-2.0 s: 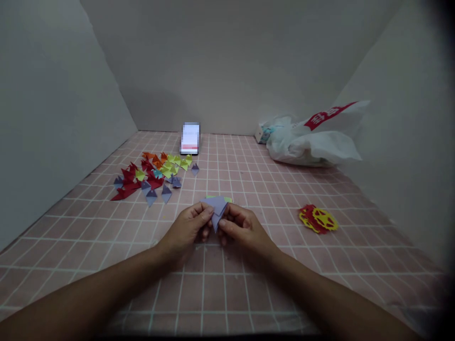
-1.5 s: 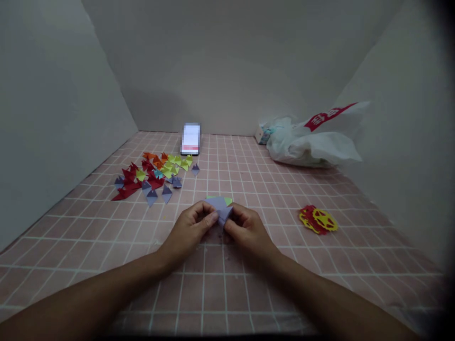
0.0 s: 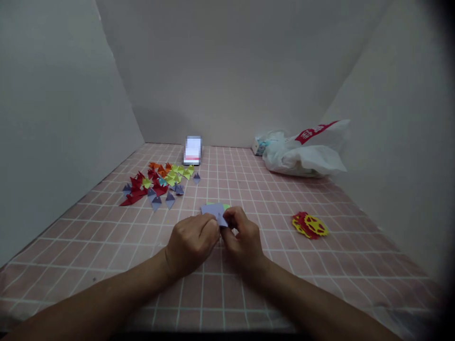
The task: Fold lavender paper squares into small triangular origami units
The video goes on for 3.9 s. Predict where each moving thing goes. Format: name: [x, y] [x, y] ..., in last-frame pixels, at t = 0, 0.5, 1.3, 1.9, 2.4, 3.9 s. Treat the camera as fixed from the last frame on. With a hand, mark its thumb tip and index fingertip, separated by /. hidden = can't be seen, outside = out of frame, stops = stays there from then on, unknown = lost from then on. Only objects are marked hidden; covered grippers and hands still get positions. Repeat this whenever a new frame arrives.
left hand: [216, 226]/[214, 239] [216, 230]/[213, 243] [220, 216]/[218, 224] [216, 214]/[213, 223] [218, 213]/[215, 221] [217, 217]/[212, 216]
right hand: [228, 227]/[225, 224] [233, 229]/[224, 218] [224, 221]/[217, 225] [224, 223]/[219, 219] [221, 218]/[221, 213] [225, 213]/[226, 216]

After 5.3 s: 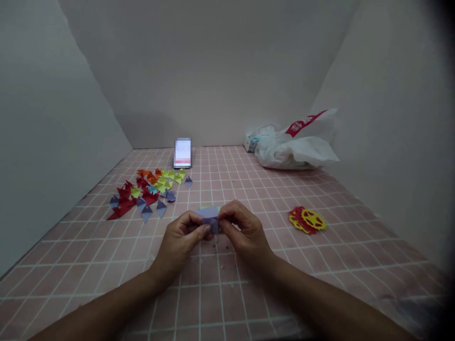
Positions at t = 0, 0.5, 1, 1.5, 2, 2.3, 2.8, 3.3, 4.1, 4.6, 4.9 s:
folded lavender origami paper: [211, 224] [210, 224] [210, 224] [211, 225] [211, 226] [209, 225] [210, 227] [212, 226] [211, 227] [208, 228] [208, 234]
left hand: [211, 226]/[204, 227] [211, 226]/[204, 228] [210, 227]/[203, 230] [209, 228]/[203, 231] [210, 227]/[205, 231] [209, 227]/[204, 229] [209, 228]/[207, 232] [212, 228]/[211, 232] [218, 229]/[214, 241] [217, 232]/[213, 241] [210, 225]/[205, 234]
right hand: [221, 219]/[220, 224] [221, 222]/[217, 226] [221, 220]/[221, 223] [219, 221]/[218, 226] [220, 218]/[218, 229] [213, 225]/[214, 227] [215, 224]/[216, 228] [217, 222]/[220, 229] [216, 220]/[222, 229] [214, 223]/[220, 232] [209, 227]/[219, 235]

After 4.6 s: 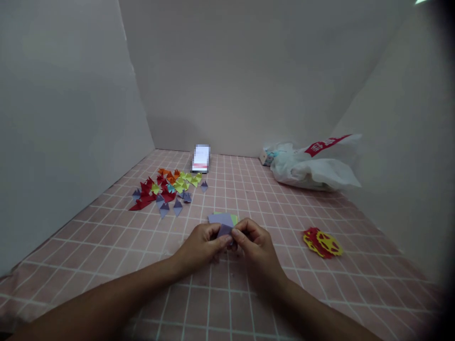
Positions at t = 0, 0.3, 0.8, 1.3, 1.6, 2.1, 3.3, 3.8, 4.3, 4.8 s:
folded lavender origami paper: [225, 232] [225, 237] [228, 234] [226, 226] [227, 229] [227, 229] [226, 224] stops
left hand: [234, 237]/[229, 246] [228, 230]/[222, 238] [230, 233]/[222, 242] [228, 229]/[221, 238] [229, 228]/[221, 237] [228, 229]/[221, 237] [224, 221]/[223, 217] [228, 227]/[225, 217] [226, 229]/[222, 221] [224, 228]/[223, 221]
right hand: [232, 228]/[236, 238] [227, 231]/[235, 240] [229, 228]/[234, 236] [226, 232]/[232, 242] [230, 227]/[232, 238] [228, 229]/[231, 240] [226, 232]/[226, 223] [231, 224]/[231, 224] [228, 229]/[228, 225] [227, 232]/[227, 226]

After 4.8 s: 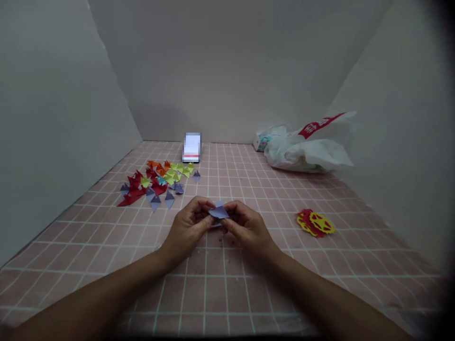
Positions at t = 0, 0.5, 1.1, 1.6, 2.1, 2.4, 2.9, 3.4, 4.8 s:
folded lavender origami paper: [218, 213] [219, 214] [220, 217] [220, 218] [221, 225] [220, 222] [221, 222] [223, 218] [219, 212]
left hand: [216, 217]/[214, 210] [216, 216]/[213, 217] [218, 216]/[217, 214] [219, 216]/[217, 216] [220, 222]/[218, 226] [220, 219]/[216, 223] [220, 218]/[219, 223] [216, 217]/[225, 210] [213, 213]/[215, 212]
right hand: [220, 221]/[219, 214] [221, 216]/[226, 216] [223, 215]/[228, 218] [223, 216]/[227, 218] [222, 218]/[225, 223] [223, 216]/[223, 221] [224, 217]/[229, 225] [226, 211]/[229, 217] [222, 217]/[225, 207]

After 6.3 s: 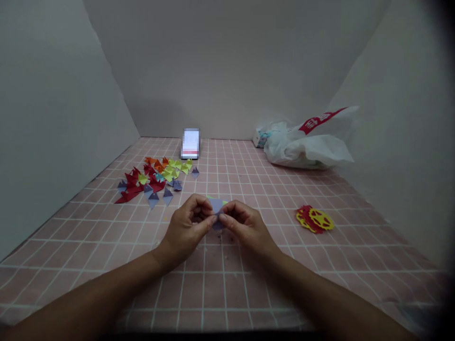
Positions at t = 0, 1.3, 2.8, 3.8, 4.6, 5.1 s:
left hand: [217, 217]/[208, 212] [220, 216]/[213, 225] [220, 218]/[214, 225] [217, 213]/[215, 210] [221, 216]/[224, 210] [218, 210]/[220, 209]
right hand: [219, 216]/[223, 217] [220, 215]/[228, 220] [221, 213]/[226, 223] [222, 209]/[222, 207] stops

